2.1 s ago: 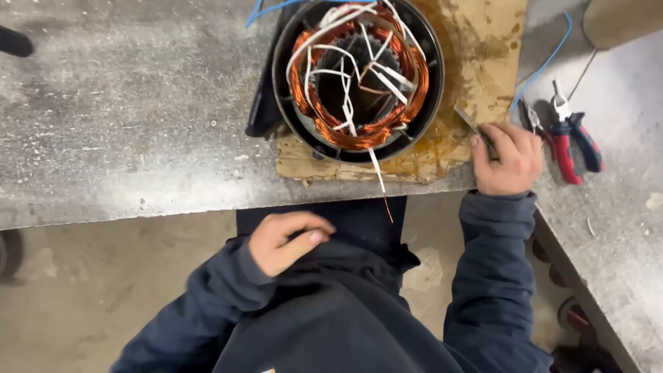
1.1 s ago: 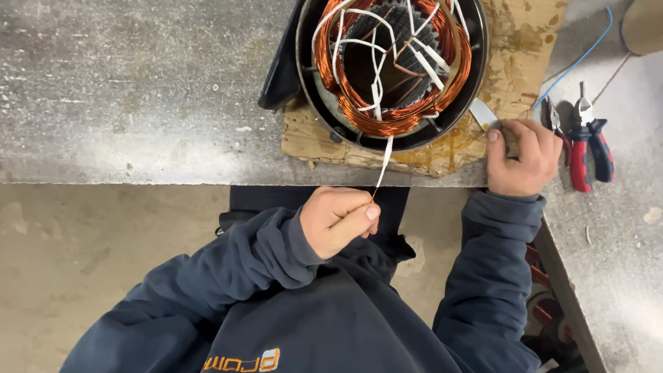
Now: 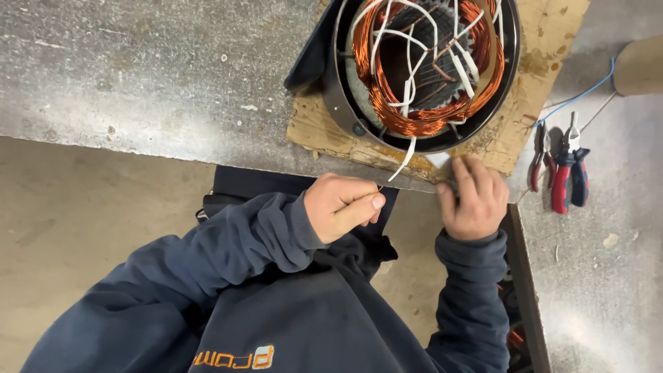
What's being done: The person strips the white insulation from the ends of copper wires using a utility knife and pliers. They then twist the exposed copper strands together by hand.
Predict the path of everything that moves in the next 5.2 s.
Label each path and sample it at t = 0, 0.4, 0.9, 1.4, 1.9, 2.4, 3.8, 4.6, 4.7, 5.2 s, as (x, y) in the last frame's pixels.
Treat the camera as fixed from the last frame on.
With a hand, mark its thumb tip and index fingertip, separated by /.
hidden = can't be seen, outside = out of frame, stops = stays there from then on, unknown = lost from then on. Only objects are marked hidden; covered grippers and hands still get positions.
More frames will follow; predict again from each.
flat metal knife blade: (444, 168) (419, 197) (393, 187) (386, 197) (395, 189) (391, 192) (388, 202) (388, 222) (408, 240) (405, 192)
white-sleeved copper lead wire: (401, 168) (400, 167) (399, 164) (401, 164) (398, 165) (399, 165) (400, 169) (421, 170) (421, 170) (404, 166)
left hand: (379, 202)/(371, 219) (379, 203)/(370, 218) (380, 202)/(371, 219) (375, 203)/(371, 216) (379, 205)/(372, 215) (376, 203)/(372, 212) (375, 209)/(373, 210) (370, 223)/(367, 221) (367, 220)/(362, 224) (360, 191)/(410, 175)
right hand: (442, 182)/(458, 159) (434, 203)/(434, 189) (402, 190)/(403, 176) (399, 201)/(396, 187) (403, 192)/(403, 179) (396, 193)/(397, 180) (396, 208)/(398, 196) (396, 223)/(394, 210) (406, 236)/(410, 223) (403, 192)/(415, 187)

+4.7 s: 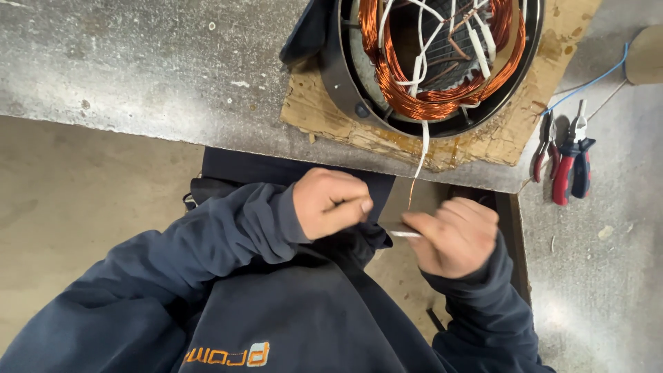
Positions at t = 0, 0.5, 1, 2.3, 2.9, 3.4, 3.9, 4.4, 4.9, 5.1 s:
flat metal knife blade: (407, 232) (405, 182) (400, 186) (399, 189) (434, 256) (430, 227) (424, 218) (423, 223) (422, 220) (421, 217)
white-sleeved copper lead wire: (423, 160) (406, 156) (406, 151) (407, 156) (418, 169) (406, 167) (402, 165) stops
left hand: (366, 210)/(359, 215) (362, 181)/(412, 165) (369, 208)/(402, 167) (372, 185)/(412, 168) (360, 240)/(396, 215) (390, 198)/(392, 199) (391, 200)/(383, 203) (394, 200)/(384, 204) (390, 202)/(379, 207) (388, 202)/(376, 207)
right hand: (404, 227)/(410, 214) (403, 182)/(416, 178) (396, 185)/(409, 184) (395, 188)/(411, 184) (403, 236)/(421, 240) (390, 222)/(409, 206) (384, 216)/(404, 198) (383, 214)/(402, 201) stops

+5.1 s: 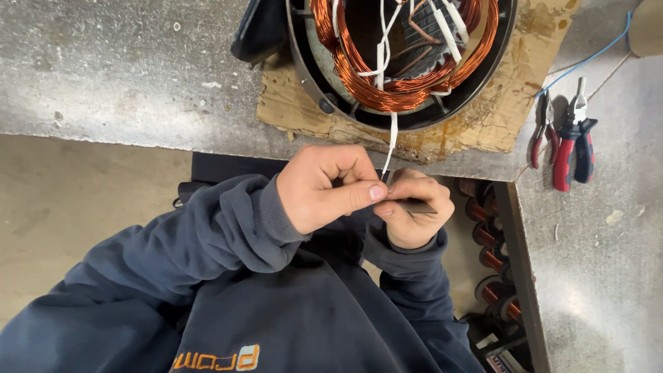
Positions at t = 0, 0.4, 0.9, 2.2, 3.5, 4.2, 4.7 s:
flat metal knife blade: (416, 206) (446, 201) (455, 182) (427, 179) (383, 217) (381, 188) hidden
left hand: (379, 192)/(367, 198) (376, 194)/(366, 200) (373, 204)/(365, 207) (371, 191)/(356, 193) (365, 196)/(354, 195) (364, 198)/(351, 198) (363, 199)/(342, 202)
right hand: (378, 206)/(391, 189) (407, 197)/(420, 185) (417, 172)/(427, 156) (382, 173)/(397, 165) (363, 192)/(375, 196) (374, 182)/(374, 169) (381, 171)/(382, 158)

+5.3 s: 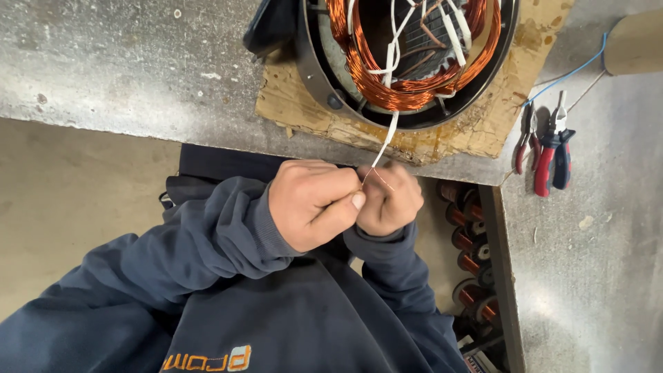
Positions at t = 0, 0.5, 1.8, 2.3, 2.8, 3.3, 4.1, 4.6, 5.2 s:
flat metal knife blade: hidden hidden (380, 174) (381, 171) (406, 191) (429, 196) (372, 158) (373, 155) (374, 153)
white-sleeved copper lead wire: (384, 146) (389, 146) (407, 144) (406, 141) (423, 145) (400, 155) (390, 142) stops
left hand: (358, 199)/(341, 200) (353, 192)/(337, 192) (364, 190)/(338, 184) (364, 192)/(339, 187) (349, 191)/(325, 191) (383, 197)/(357, 189) (365, 177)/(360, 191) stops
right hand: (372, 171)/(368, 168) (361, 177)/(364, 174) (398, 190)/(389, 160) (400, 189)/(389, 158) (420, 206)/(420, 176) (416, 216)/(426, 190) (374, 166)/(372, 148) stops

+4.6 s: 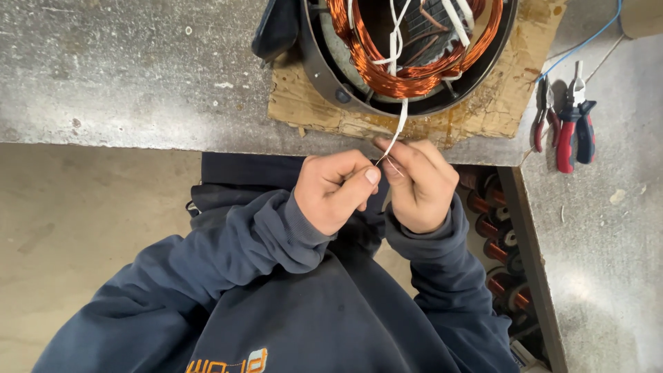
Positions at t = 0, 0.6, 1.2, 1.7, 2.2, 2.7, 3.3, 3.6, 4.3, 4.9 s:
flat metal knife blade: (381, 148) (383, 146) (381, 150) (372, 167) (399, 155) (405, 152) (411, 160) hidden hidden (412, 169)
white-sleeved copper lead wire: (397, 135) (396, 130) (395, 129) (413, 132) (413, 132) (408, 130) (404, 125) (414, 127) (405, 130) (405, 132)
left hand: (374, 171)/(372, 188) (372, 171)/(370, 188) (368, 172)/(367, 190) (356, 180)/(353, 197) (376, 154)/(371, 136) (407, 173)/(402, 138) (398, 162)/(409, 141) (382, 197)/(391, 181) (407, 164)/(417, 141) (395, 177)/(400, 148)
right hand: (384, 160)/(383, 141) (386, 158)/(384, 140) (386, 163)/(382, 144) (381, 173)/(381, 158) (406, 161)/(407, 150) (406, 161)/(411, 147) (397, 160)/(408, 150) (383, 195)/(394, 187) (403, 163)/(411, 157) (386, 168)/(390, 160)

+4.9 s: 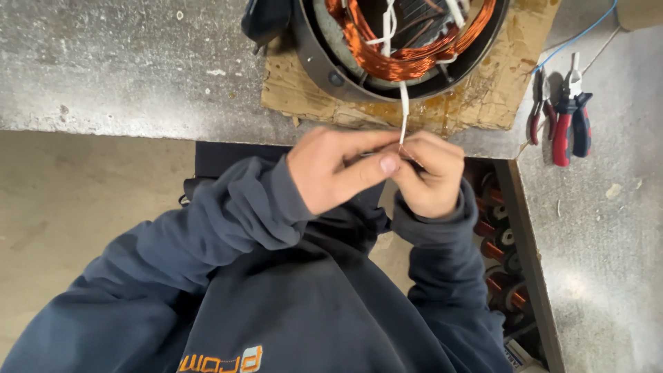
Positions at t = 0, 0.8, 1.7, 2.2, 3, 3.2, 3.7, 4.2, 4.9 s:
flat metal knife blade: (410, 162) hidden hidden hidden hidden hidden hidden hidden (409, 145)
left hand: (395, 168)/(399, 140) (400, 159)/(414, 126) (402, 154)/(402, 132) (376, 198)/(390, 163) (385, 183)/(399, 158) (377, 205)/(389, 167) (397, 160)/(409, 133) (366, 198)/(387, 176) (395, 124)/(422, 171)
right hand: (385, 161)/(389, 153) (387, 149)/(389, 148) (383, 138)/(378, 142) (361, 182)/(360, 184) (374, 175)/(371, 177) (358, 187)/(360, 189) (384, 154)/(375, 149) (453, 219)/(437, 189) (428, 157)/(422, 134)

